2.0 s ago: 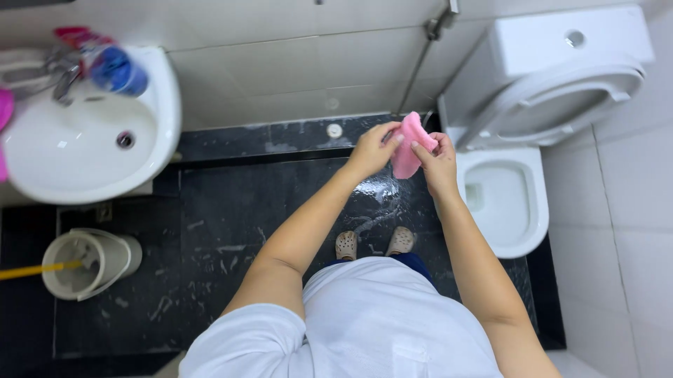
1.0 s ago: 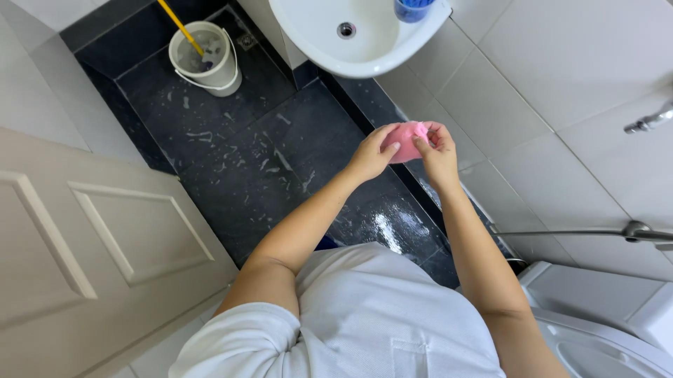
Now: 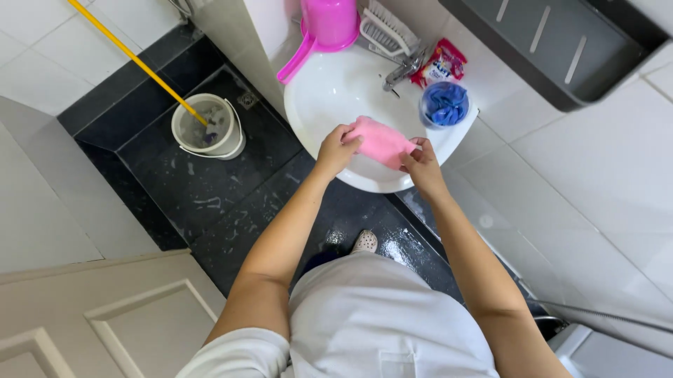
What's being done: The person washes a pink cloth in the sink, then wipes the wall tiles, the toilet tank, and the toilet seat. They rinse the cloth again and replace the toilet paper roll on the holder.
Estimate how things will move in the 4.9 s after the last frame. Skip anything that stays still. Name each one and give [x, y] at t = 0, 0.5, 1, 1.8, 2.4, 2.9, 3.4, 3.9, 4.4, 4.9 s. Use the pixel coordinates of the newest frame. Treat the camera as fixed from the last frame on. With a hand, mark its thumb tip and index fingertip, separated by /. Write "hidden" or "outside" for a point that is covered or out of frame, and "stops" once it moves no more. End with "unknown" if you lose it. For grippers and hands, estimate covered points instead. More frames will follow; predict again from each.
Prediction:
pink cloth: [381, 143] [358, 101] [336, 87] [338, 73] [361, 60] [356, 61] [353, 73] stops
chrome faucet lever: [415, 60] [415, 60] [400, 26] outside outside outside outside outside outside [411, 8]
left hand: [363, 140]/[358, 130] [353, 85]/[352, 73] [369, 83]/[374, 85] [358, 71]/[365, 75] [358, 87]/[357, 76] [367, 65]/[356, 73] [354, 73]/[351, 69] [376, 76]/[376, 82] [372, 78]/[377, 79] [373, 80]/[381, 80]
right hand: [402, 156]/[408, 144] [391, 80]/[392, 76] [395, 33]/[403, 32] [354, 104]/[368, 100] [379, 69]/[373, 66] [378, 92]/[368, 90] [371, 84]/[380, 85] [377, 87]/[372, 88] [380, 91]/[377, 88] [410, 57]/[422, 47]

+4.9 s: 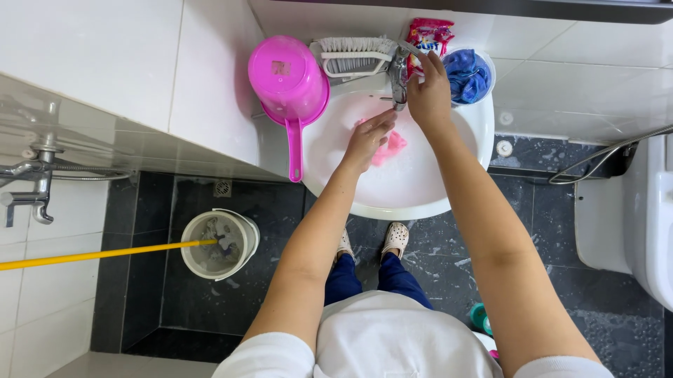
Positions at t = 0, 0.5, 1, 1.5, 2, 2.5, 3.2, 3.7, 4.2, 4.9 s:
chrome faucet lever: [412, 50] [403, 70] [403, 70] [403, 70] [403, 70] [403, 70] hidden hidden hidden hidden
left hand: [389, 123]/[394, 111] [396, 125]/[401, 117] [411, 169]/[413, 160] [432, 189]/[431, 186] [526, 225]/[532, 216] [628, 361]/[637, 366] outside outside outside outside
right hand: [418, 74]/[422, 52] [408, 90]/[402, 82] [409, 148]/[403, 148] [434, 163]/[430, 154] [533, 202]/[534, 198] [619, 369]/[622, 367] outside outside outside outside

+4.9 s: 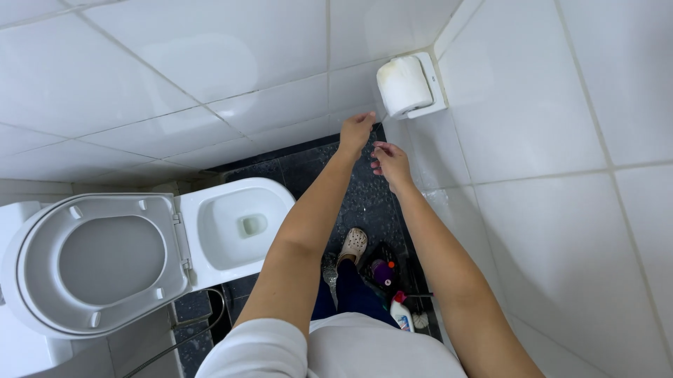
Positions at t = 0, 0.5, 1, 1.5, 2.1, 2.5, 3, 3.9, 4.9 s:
white toilet paper roll: [403, 86] [411, 89] [409, 90] [410, 89] [426, 90] [426, 92] [430, 94] [400, 98] [401, 90]
left hand: [374, 116]/[374, 119] [395, 106]/[392, 106] [394, 103]/[392, 105] [387, 94]/[392, 93] [400, 116]/[407, 112] [409, 116]/[414, 111] [420, 106]/[416, 112] [377, 112]/[372, 104] [387, 101]/[383, 98]
right hand: [375, 150]/[372, 146] [379, 155]/[375, 153] [376, 153]/[373, 152] [402, 115]/[408, 103] [434, 112]/[443, 97] [445, 108]/[451, 99] [417, 135]/[418, 134] [404, 113]/[397, 121] [403, 103]/[399, 109]

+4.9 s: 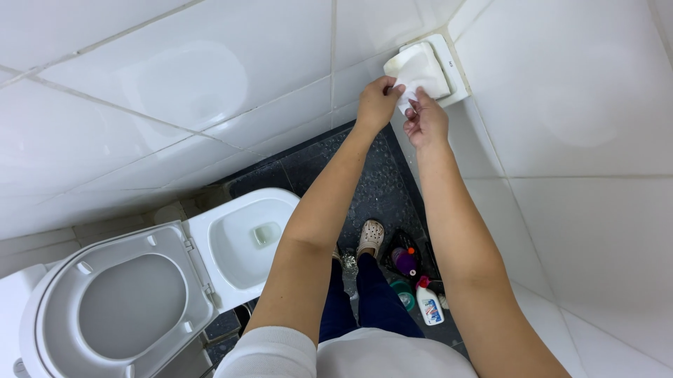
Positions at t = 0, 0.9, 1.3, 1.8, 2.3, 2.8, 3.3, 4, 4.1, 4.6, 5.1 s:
white toilet paper roll: [417, 73] [426, 60] [426, 60] [407, 80] [406, 90] [409, 86] [416, 78] [411, 83] [414, 83] [417, 85] [413, 90]
left hand: [401, 86]/[396, 83] [416, 101]/[416, 96] [415, 105]/[415, 93] [392, 95]/[393, 105] [394, 105]/[392, 108] [386, 107]/[391, 102] [419, 98]/[422, 102] [384, 103]/[389, 100] [385, 104]/[389, 99] [381, 96]/[393, 101] [401, 83]/[405, 90]
right hand: [419, 88]/[414, 96] [419, 108]/[421, 104] [421, 106]/[430, 98] [422, 99]/[425, 93] [417, 99]/[421, 98] [410, 97]/[411, 97] [424, 99]/[428, 95] [420, 89]/[425, 80] [423, 88]/[425, 83] [403, 96]/[403, 92] [423, 93]/[432, 80]

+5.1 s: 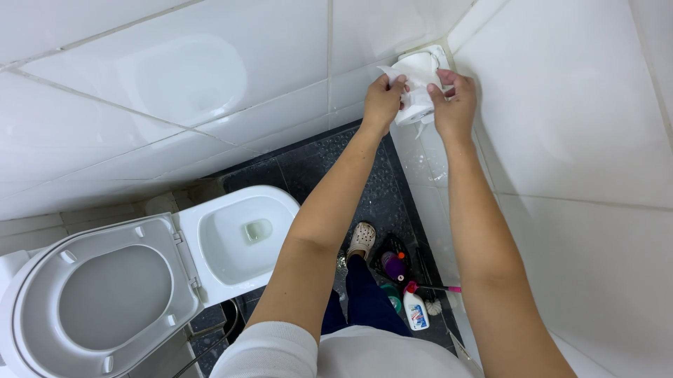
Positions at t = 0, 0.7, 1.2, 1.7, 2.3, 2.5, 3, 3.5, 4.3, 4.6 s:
white toilet paper roll: [419, 84] [425, 81] [434, 76] [418, 79] [420, 84] [418, 85] [420, 69] [420, 69] [400, 91] [402, 90]
torn wad of toilet paper: hidden hidden [403, 81] [377, 93] [389, 105] [376, 93] [370, 101] [395, 129] hidden hidden
left hand: [406, 77]/[410, 85] [417, 103]/[399, 98] [405, 79]/[408, 80] [386, 93]/[384, 89] [399, 115]/[392, 109] [385, 92]/[387, 90] [368, 91]/[377, 87] [398, 113]/[410, 119] [397, 104]/[409, 91] [396, 91]/[404, 87]
right hand: [428, 88]/[438, 74] [425, 94]/[426, 91] [403, 105]/[405, 100] [440, 82]/[448, 69] [445, 75]/[449, 72] [442, 83]/[445, 80] [391, 115]/[391, 107] [397, 131]/[403, 126] [421, 84]/[428, 82] [422, 81]/[424, 80]

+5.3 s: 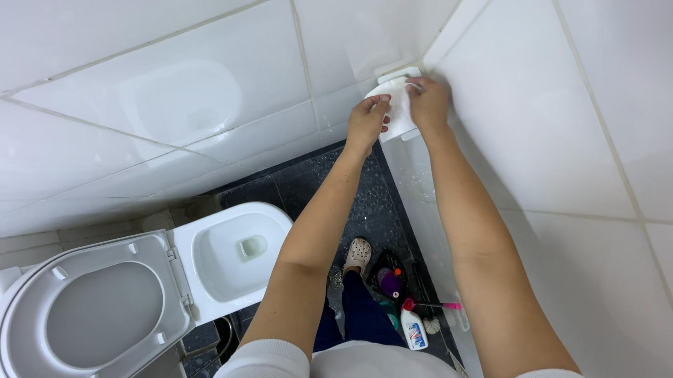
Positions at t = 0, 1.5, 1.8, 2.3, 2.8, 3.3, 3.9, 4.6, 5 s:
white toilet paper roll: [394, 106] [309, 314] [309, 314] hidden hidden hidden hidden hidden hidden
torn wad of toilet paper: hidden [243, 253] outside outside outside outside outside outside outside
left hand: [387, 96]/[391, 99] [233, 263]/[233, 254] outside outside outside outside outside outside outside
right hand: [407, 88]/[407, 81] [248, 248]/[239, 236] outside/[109, 362] outside outside outside outside outside outside

